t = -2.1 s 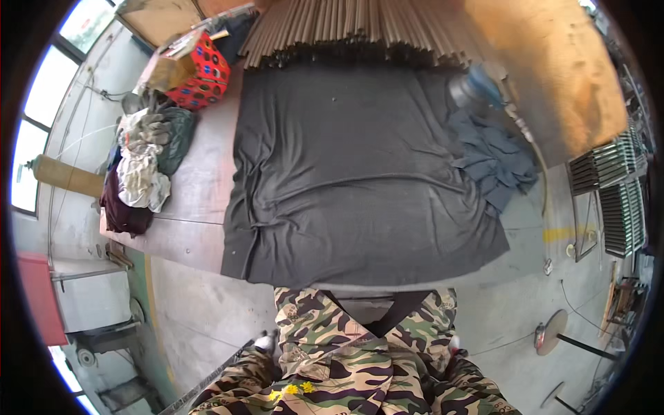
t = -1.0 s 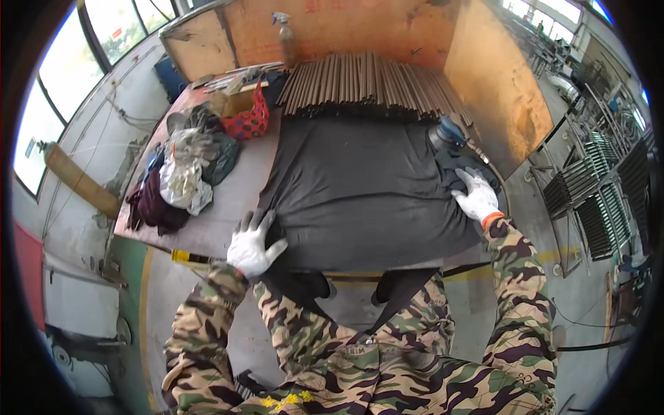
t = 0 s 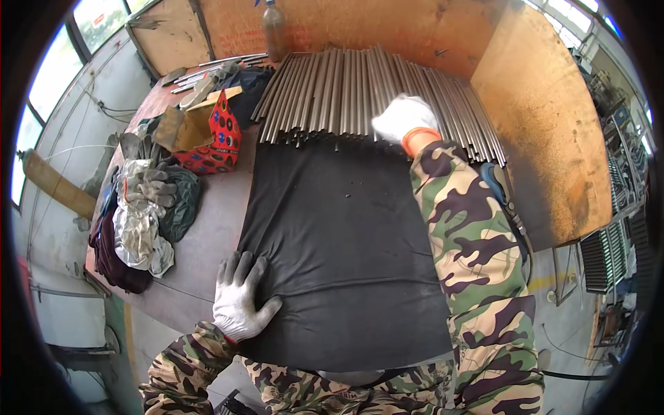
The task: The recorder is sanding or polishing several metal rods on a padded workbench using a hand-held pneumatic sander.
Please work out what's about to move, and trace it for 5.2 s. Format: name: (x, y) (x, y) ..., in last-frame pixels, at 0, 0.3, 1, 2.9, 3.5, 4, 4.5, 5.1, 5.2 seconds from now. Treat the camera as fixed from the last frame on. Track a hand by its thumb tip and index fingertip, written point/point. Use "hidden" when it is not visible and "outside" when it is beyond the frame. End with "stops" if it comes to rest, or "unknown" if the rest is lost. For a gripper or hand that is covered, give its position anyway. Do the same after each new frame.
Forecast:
bundle of metal tubes: hidden hidden (416, 127) (340, 226) (261, 246) (254, 247) (186, 242) (320, 229) (351, 232)
dark gray cloth sheet: (351, 249) (351, 249) (351, 249) (351, 249) (363, 251) (366, 255) (364, 260) (364, 266) (364, 266)
left hand: (272, 304)/(260, 260) (280, 305)/(265, 262) (280, 295)/(267, 258) (378, 278)/(367, 254) (309, 274)/(294, 253) (304, 271)/(293, 253) (248, 266)/(235, 249) (356, 274)/(353, 249) (381, 285)/(380, 255)
right hand: (387, 122)/(397, 117) (390, 120)/(398, 118) (423, 160)/(419, 164) (361, 301)/(364, 283) (445, 304)/(463, 272) (393, 328)/(403, 292) (313, 337)/(314, 298) (353, 316)/(381, 261) (364, 308)/(399, 248)

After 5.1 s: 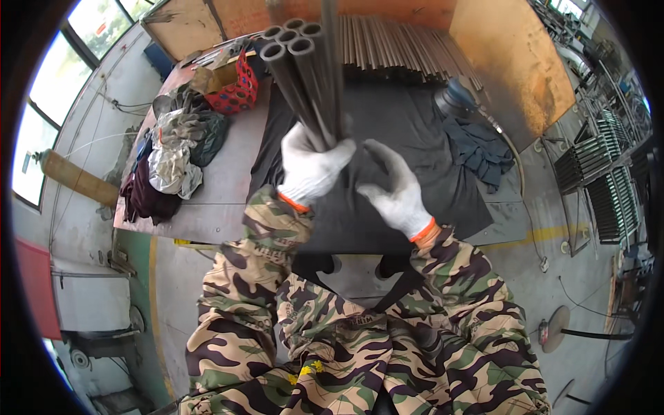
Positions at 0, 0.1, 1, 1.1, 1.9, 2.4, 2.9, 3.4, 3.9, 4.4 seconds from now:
bundle of metal tubes: (316, 109) (340, 111) (417, 140) (411, 150) (362, 172) (363, 172) (366, 171) (365, 170) (364, 178) (369, 180)
left hand: (347, 144)/(342, 124) (369, 155)/(364, 130) (365, 188)/(355, 165) (343, 190)/(336, 173) (330, 197)/(315, 151) (335, 194)/(322, 141) (330, 168)/(322, 140) (332, 166)/(320, 138) (326, 204)/(315, 153) (325, 205)/(309, 153)
right hand: (352, 193)/(370, 144) (358, 179)/(380, 126) (399, 128)/(405, 108) (413, 136)/(416, 123) (399, 180)/(404, 141) (408, 186)/(407, 144) (411, 164)/(410, 142) (409, 162)/(409, 140) (410, 179)/(412, 148) (401, 142)/(401, 125)

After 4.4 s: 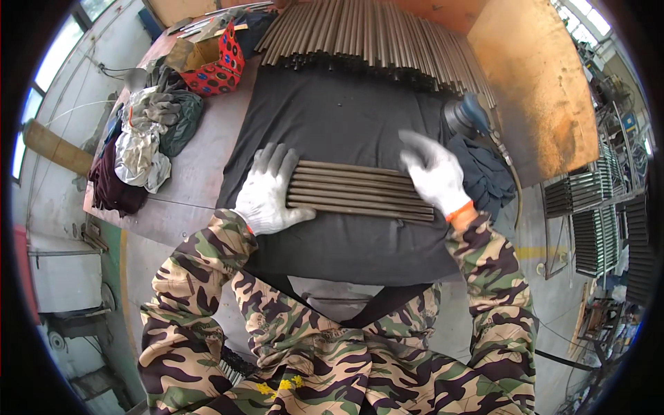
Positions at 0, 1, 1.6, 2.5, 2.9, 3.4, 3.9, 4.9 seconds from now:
single metal tube: hidden (393, 30) (373, 187) (344, 218) (345, 220) (350, 216) (359, 226) (344, 210)
blue pneumatic sander: (468, 115) (468, 115) (468, 115) (468, 115) (468, 115) (468, 115) (464, 116) (450, 177)
left hand: (305, 213)/(292, 152) (321, 219)/(303, 158) (303, 173)/(284, 133) (308, 212)/(289, 156) (312, 219)/(298, 154) (302, 214)/(293, 151) (306, 224)/(289, 159) (339, 212)/(330, 154)
right hand: (400, 155)/(402, 135) (428, 63)/(418, 63) (454, 204)/(444, 197) (394, 221)/(404, 169) (392, 210)/(406, 164) (418, 191)/(417, 161) (460, 107)/(474, 86) (452, 177)/(459, 150)

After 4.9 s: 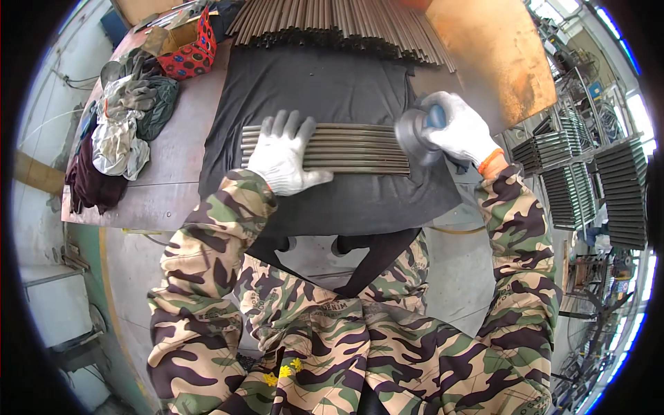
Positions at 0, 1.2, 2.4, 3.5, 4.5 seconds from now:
blue pneumatic sander: (423, 130) (457, 127) (384, 146) (382, 132) (373, 155)
left hand: (322, 174)/(308, 118) (431, 226)/(440, 194) (329, 155)/(311, 118) (330, 151)/(315, 117) (322, 151)/(305, 116)
right hand: (425, 127)/(429, 105) (461, 124)/(465, 102) (384, 138)/(382, 122) (381, 131)/(380, 116) (376, 143)/(371, 131)

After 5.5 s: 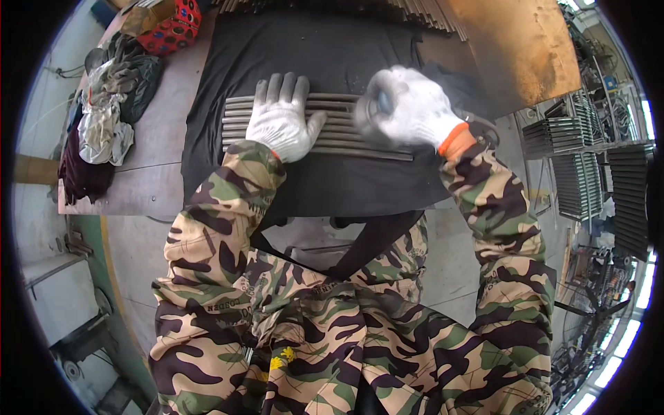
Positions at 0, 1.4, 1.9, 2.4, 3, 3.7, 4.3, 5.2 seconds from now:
blue pneumatic sander: (380, 110) (495, 102) (498, 107) (480, 125) (508, 170) (534, 246) (526, 234) (529, 229)
left hand: (319, 115)/(302, 78) (315, 123)/(299, 87) (341, 139)/(338, 95) (466, 178)/(469, 181) (478, 218)/(468, 205) (412, 241)/(411, 222) (404, 245)/(403, 223) (396, 215)/(400, 182)
right hand: (376, 109)/(376, 95) (499, 107)/(501, 85) (504, 99)/(508, 85) (504, 131)/(504, 116) (512, 182)/(524, 170) (544, 253)/(541, 234) (538, 237)/(535, 228) (543, 228)/(539, 216)

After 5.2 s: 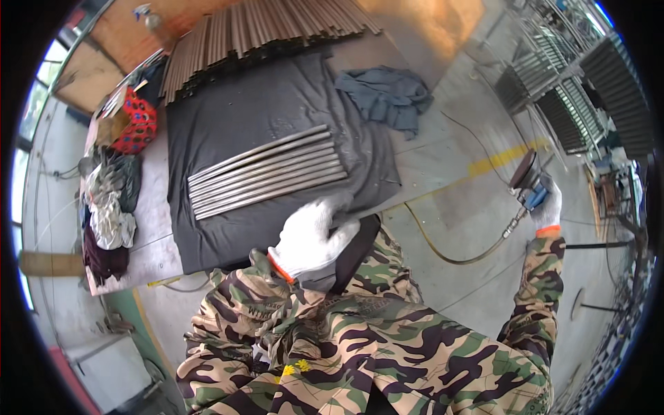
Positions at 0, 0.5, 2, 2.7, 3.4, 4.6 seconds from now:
blue pneumatic sander: (529, 184) (511, 169) (302, 158) (280, 156) (283, 148) (295, 150)
left hand: (351, 228)/(345, 195) (337, 154)/(317, 121) (253, 177)/(227, 155) (247, 173)/(225, 153) (246, 157)/(225, 142) (236, 169)/(215, 153)
right hand: (543, 176)/(535, 165) (521, 168)/(523, 147) (307, 160)/(294, 137) (275, 153)/(273, 136) (274, 139)/(276, 127) (292, 142)/(289, 129)

